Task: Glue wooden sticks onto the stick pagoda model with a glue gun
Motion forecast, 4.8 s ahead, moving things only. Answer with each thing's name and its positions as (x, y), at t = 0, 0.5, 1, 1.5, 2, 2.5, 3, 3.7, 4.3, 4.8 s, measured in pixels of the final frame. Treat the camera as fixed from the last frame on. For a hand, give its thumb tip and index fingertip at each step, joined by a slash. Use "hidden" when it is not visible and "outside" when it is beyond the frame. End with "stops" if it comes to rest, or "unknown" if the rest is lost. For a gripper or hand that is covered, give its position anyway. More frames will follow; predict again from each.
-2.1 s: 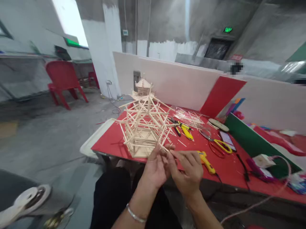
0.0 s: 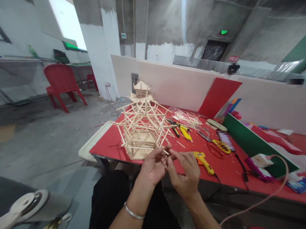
right hand: (171, 161)/(171, 151) (170, 158)/(169, 152) (171, 158)/(169, 153) (170, 158)/(169, 153) (169, 158)/(168, 155) (168, 158)/(168, 158) (168, 158)/(167, 154) stops

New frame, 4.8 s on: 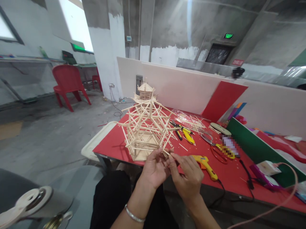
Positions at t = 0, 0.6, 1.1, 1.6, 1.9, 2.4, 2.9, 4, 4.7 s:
right hand: (172, 160)/(172, 155) (172, 161)/(171, 155) (174, 165)/(174, 154) (178, 165)/(174, 157) (169, 164)/(167, 163) (165, 156)/(164, 158) (165, 154)/(165, 155) (170, 155)/(167, 155) (169, 158)/(168, 146)

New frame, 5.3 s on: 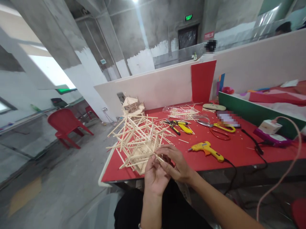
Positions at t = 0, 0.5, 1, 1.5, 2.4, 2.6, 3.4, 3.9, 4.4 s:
left hand: (156, 156)/(158, 153) (157, 156)/(157, 153) (157, 156)/(158, 153) (157, 156)/(158, 153) (158, 157)/(158, 155) (157, 157)/(158, 155) (154, 169)/(154, 162) (155, 167)/(159, 155) (156, 164)/(158, 155)

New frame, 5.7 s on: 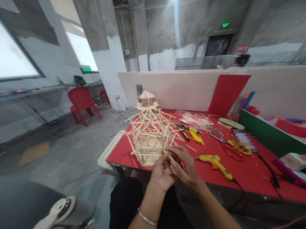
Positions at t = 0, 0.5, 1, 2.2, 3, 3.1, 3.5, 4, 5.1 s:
left hand: (169, 153)/(170, 152) (170, 153)/(171, 152) (170, 153)/(171, 153) (170, 153)/(171, 153) (170, 153)/(171, 153) (170, 153)/(171, 153) (170, 153)/(170, 153) (170, 153)/(171, 153) (166, 160)/(172, 158)
right hand: (173, 162)/(168, 151) (173, 162)/(168, 151) (188, 162)/(178, 148) (174, 162)/(171, 156) (174, 162)/(171, 156) (174, 162)/(171, 156) (174, 162)/(171, 156) (174, 162)/(171, 156) (177, 162)/(175, 163)

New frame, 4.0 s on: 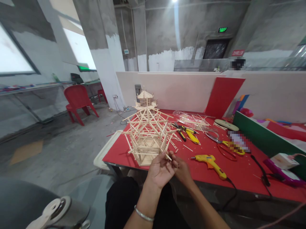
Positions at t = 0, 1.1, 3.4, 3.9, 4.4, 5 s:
left hand: (167, 152)/(168, 152) (163, 159)/(169, 158) (155, 168)/(142, 163) (147, 158)/(140, 152) (149, 165)/(151, 169) (171, 145)/(176, 146)
right hand: (171, 162)/(168, 156) (174, 162)/(172, 163) (174, 138)/(170, 140) (170, 147)/(167, 148) (189, 153)/(187, 152) (178, 149)/(178, 146)

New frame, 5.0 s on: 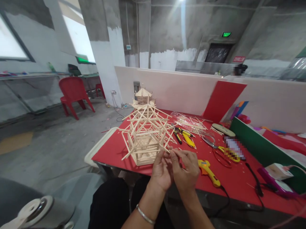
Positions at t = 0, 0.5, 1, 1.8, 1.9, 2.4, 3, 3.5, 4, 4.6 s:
yellow glue gun: (208, 170) (208, 170) (208, 170) (208, 170) (208, 170) (209, 159) (191, 136) stops
short wooden stick: (168, 151) (170, 157) (172, 169) (169, 168) (169, 168) (167, 168) (167, 160) stops
left hand: (166, 149)/(170, 150) (165, 157)/(165, 159) (171, 167)/(169, 166) (172, 173)/(168, 177) (173, 175)/(168, 178) (169, 172)/(166, 168) (167, 163)/(164, 161) stops
right hand: (173, 154)/(173, 151) (174, 162)/(173, 156) (185, 171)/(182, 171) (241, 166)/(239, 160) (219, 169)/(224, 163) (210, 170)/(208, 164) (191, 146)/(199, 141) (194, 143)/(197, 132) stops

